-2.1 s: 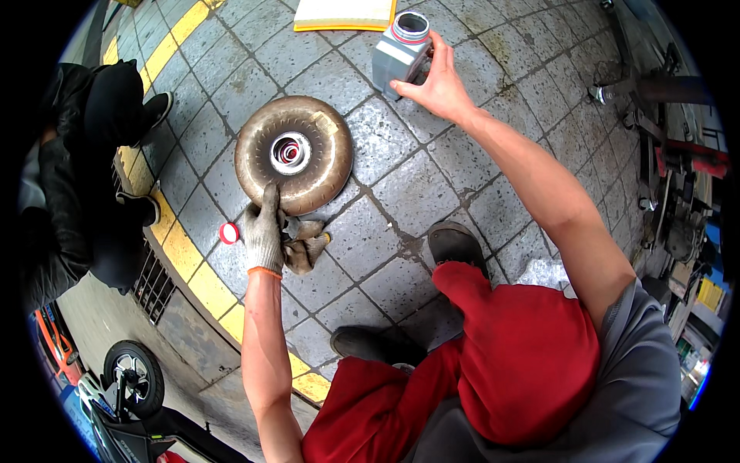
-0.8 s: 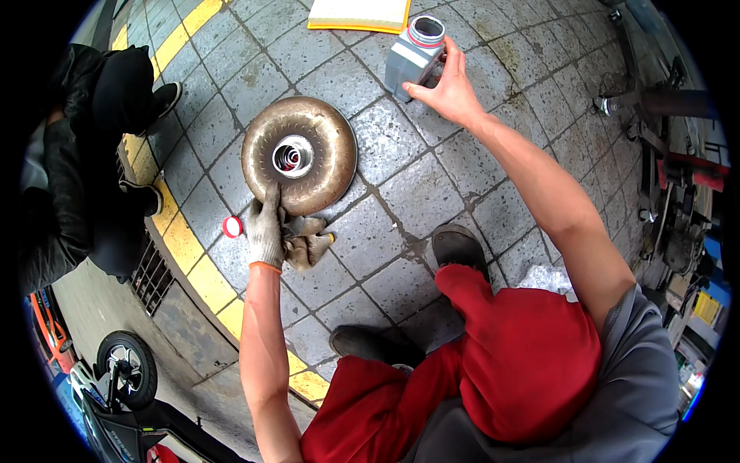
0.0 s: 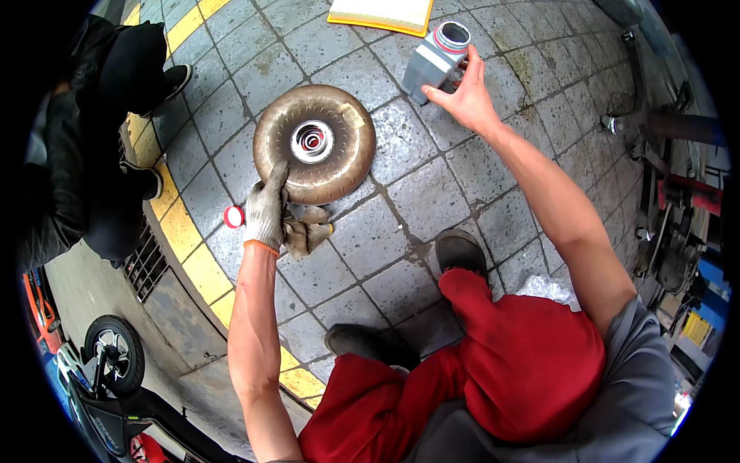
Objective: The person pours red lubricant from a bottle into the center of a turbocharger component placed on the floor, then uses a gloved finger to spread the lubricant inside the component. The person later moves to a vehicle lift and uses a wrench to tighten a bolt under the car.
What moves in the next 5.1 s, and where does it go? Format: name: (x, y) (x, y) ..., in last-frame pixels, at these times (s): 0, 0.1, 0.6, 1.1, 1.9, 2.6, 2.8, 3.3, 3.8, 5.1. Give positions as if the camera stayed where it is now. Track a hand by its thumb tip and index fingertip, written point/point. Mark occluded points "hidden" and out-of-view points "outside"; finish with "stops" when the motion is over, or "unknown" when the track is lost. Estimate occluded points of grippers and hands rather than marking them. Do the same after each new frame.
gray plastic lubricant bottle: (435, 64) (435, 64) (436, 64) (437, 64) (436, 64) (437, 65) (436, 65) (408, 85) (368, 142) (364, 141)
left hand: (281, 164)/(281, 181) (282, 165)/(281, 182) (288, 164)/(283, 183) (291, 155)/(283, 184) (292, 145)/(285, 184) (290, 174)/(279, 197) (286, 180)/(284, 205) (285, 181)/(288, 203) (286, 190)/(296, 205) (288, 188)/(298, 202)
right hand: (423, 90)/(467, 43) (423, 90)/(468, 43) (423, 91)/(470, 43) (424, 91)/(470, 43) (423, 92)/(469, 43) (423, 91)/(469, 43) (423, 90)/(469, 44) (415, 117)/(421, 40) (402, 169)/(358, 98) (400, 161)/(343, 105)

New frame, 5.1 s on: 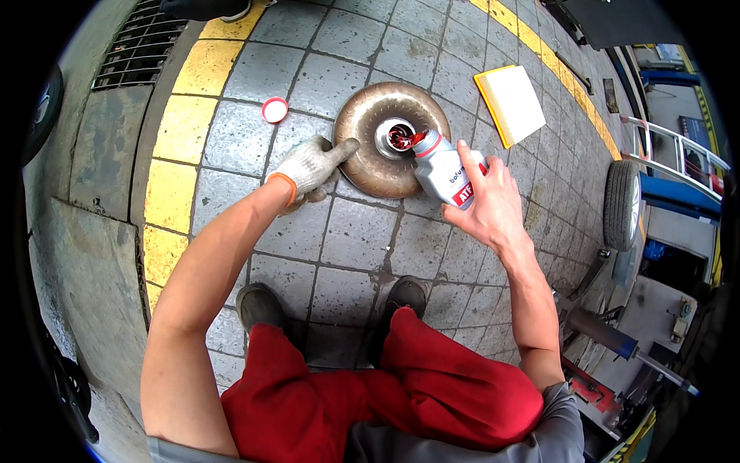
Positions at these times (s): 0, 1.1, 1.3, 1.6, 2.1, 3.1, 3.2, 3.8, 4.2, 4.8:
gray plastic lubricant bottle: (449, 175) (455, 173) (455, 172) (452, 169) (463, 168) (597, 157) (587, 155) (507, 152) (503, 156) (502, 160)
left hand: (357, 142)/(333, 157) (358, 143)/(332, 160) (358, 142)/(334, 161) (360, 137)/(338, 159) (362, 130)/(338, 146) (365, 126)/(336, 138) (366, 124)/(336, 132) (376, 121)/(343, 128) (384, 122)/(351, 137) (391, 121)/(356, 141)
right hand: (453, 208)/(464, 143) (460, 207)/(470, 142) (460, 205)/(471, 141) (456, 205)/(474, 138) (457, 204)/(498, 136) (589, 173)/(620, 153) (578, 168)/(613, 152) (487, 159)/(533, 154) (482, 163)/(527, 158) (480, 168)/(526, 165)

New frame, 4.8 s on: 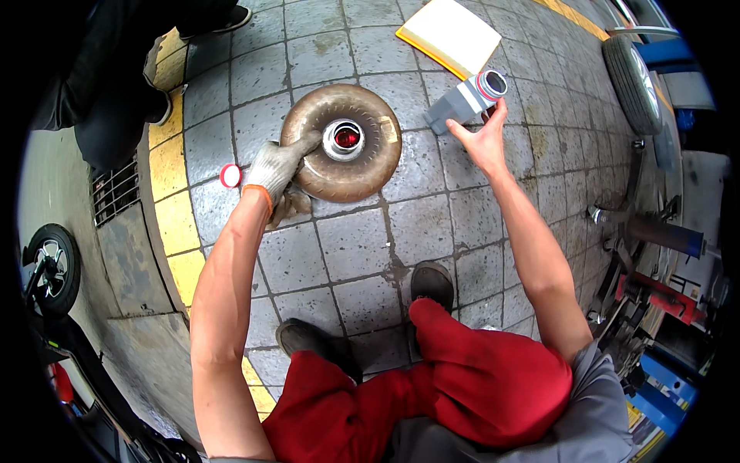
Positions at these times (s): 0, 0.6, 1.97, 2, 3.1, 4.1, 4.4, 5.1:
dirty work glove with yellow cuff: (290, 205) (290, 205) (513, 424) (506, 444) outside hidden hidden hidden
left hand: (318, 133)/(305, 165) (307, 146)/(285, 163) outside/(518, 436) outside outside unknown
right hand: (446, 121)/(496, 92) (444, 126)/(497, 93) (544, 451)/(541, 445) outside outside unknown

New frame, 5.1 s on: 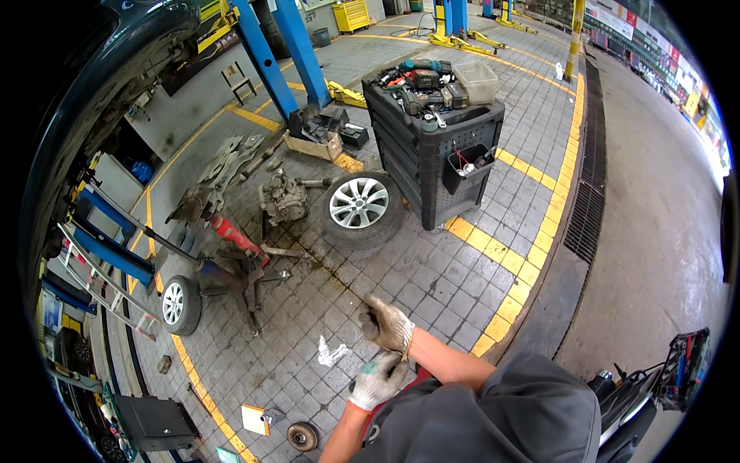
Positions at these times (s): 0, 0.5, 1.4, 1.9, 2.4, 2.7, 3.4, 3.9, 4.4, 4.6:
black cordless impact wrench: (442, 98) (442, 98) (427, 105) (430, 94) (423, 75) (368, 103) (221, 274) (181, 281) (154, 302) (145, 300)
left hand: (403, 365)/(402, 360) (329, 411)/(327, 417) (339, 324)/(344, 329) (370, 335)/(377, 344) (351, 333)/(357, 343) (316, 311)/(319, 317) (219, 308)/(208, 299) (178, 301)/(174, 297) (153, 315)/(150, 311) (146, 312)/(144, 307)
right hand: (370, 293)/(358, 306) (434, 296)/(431, 308) (434, 108)/(428, 101) (438, 105)/(428, 92) (430, 76)/(425, 64) (365, 115)/(359, 102) (245, 283)/(235, 283) (194, 280)/(192, 289) (160, 297)/(162, 307) (150, 294)/(148, 303)

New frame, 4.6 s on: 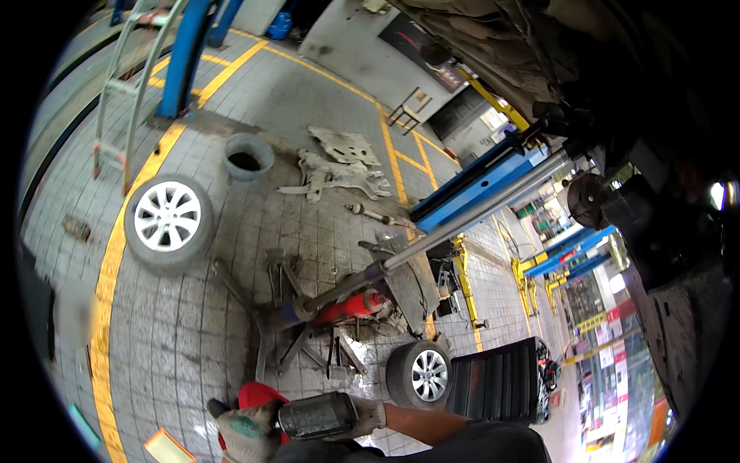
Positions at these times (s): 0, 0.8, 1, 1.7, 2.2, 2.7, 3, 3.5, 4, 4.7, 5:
black cordless impact wrench: (318, 417) hidden hidden hidden (334, 255) (399, 149) (438, 28) outside outside outside outside
left hand: (279, 419)/(276, 405) (258, 252)/(277, 242) (281, 220)/(300, 217) (301, 210)/(318, 214) (323, 220)/(340, 223) (431, 162)/(438, 161) (482, 55)/(512, 46) (572, 48)/(586, 50) (554, 11)/(557, 21) (556, 9)/(558, 11) (556, 12)/(559, 13)
right hand: (324, 402)/(298, 408) (307, 271)/(305, 260) (318, 252)/(323, 247) (320, 244)/(334, 249) (323, 255)/(340, 261) (397, 159)/(428, 181) (442, 40)/(485, 45) outside outside outside outside

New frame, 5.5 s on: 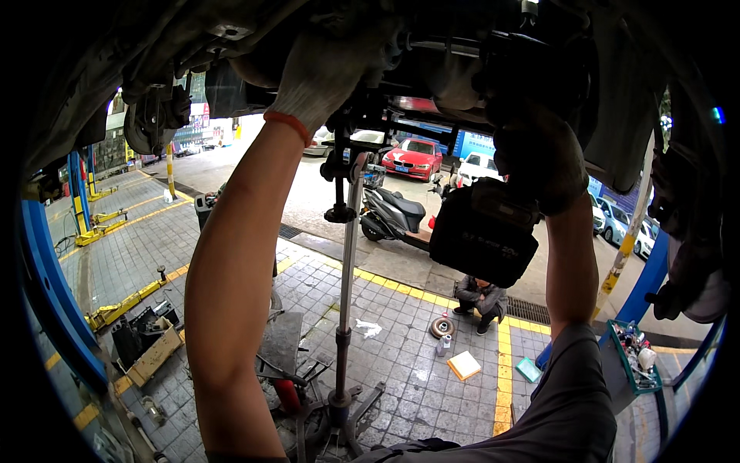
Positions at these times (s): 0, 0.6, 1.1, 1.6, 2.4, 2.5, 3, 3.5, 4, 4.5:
black cordless impact wrench: (511, 145) (509, 146) (517, 143) (531, 141) (540, 166) (566, 171) (527, 300) (376, 375) (388, 419) (435, 451)
left hand: (389, 23)/(393, 36) (375, 37)/(381, 32) (420, 72)/(420, 49) (454, 51)/(445, 47) (484, 66)/(476, 63) (505, 68)/(495, 63) (465, 246)/(445, 229) (310, 375)/(303, 351) (321, 429)/(307, 409) (383, 458)/(381, 441)
right hand: (512, 99)/(491, 101) (521, 99)/(487, 93) (520, 93)/(487, 92) (532, 100)/(505, 92) (555, 124)/(536, 103) (584, 130)/(562, 110) (517, 268)/(497, 244) (389, 357)/(371, 324) (402, 425)/(388, 411) outside/(427, 455)

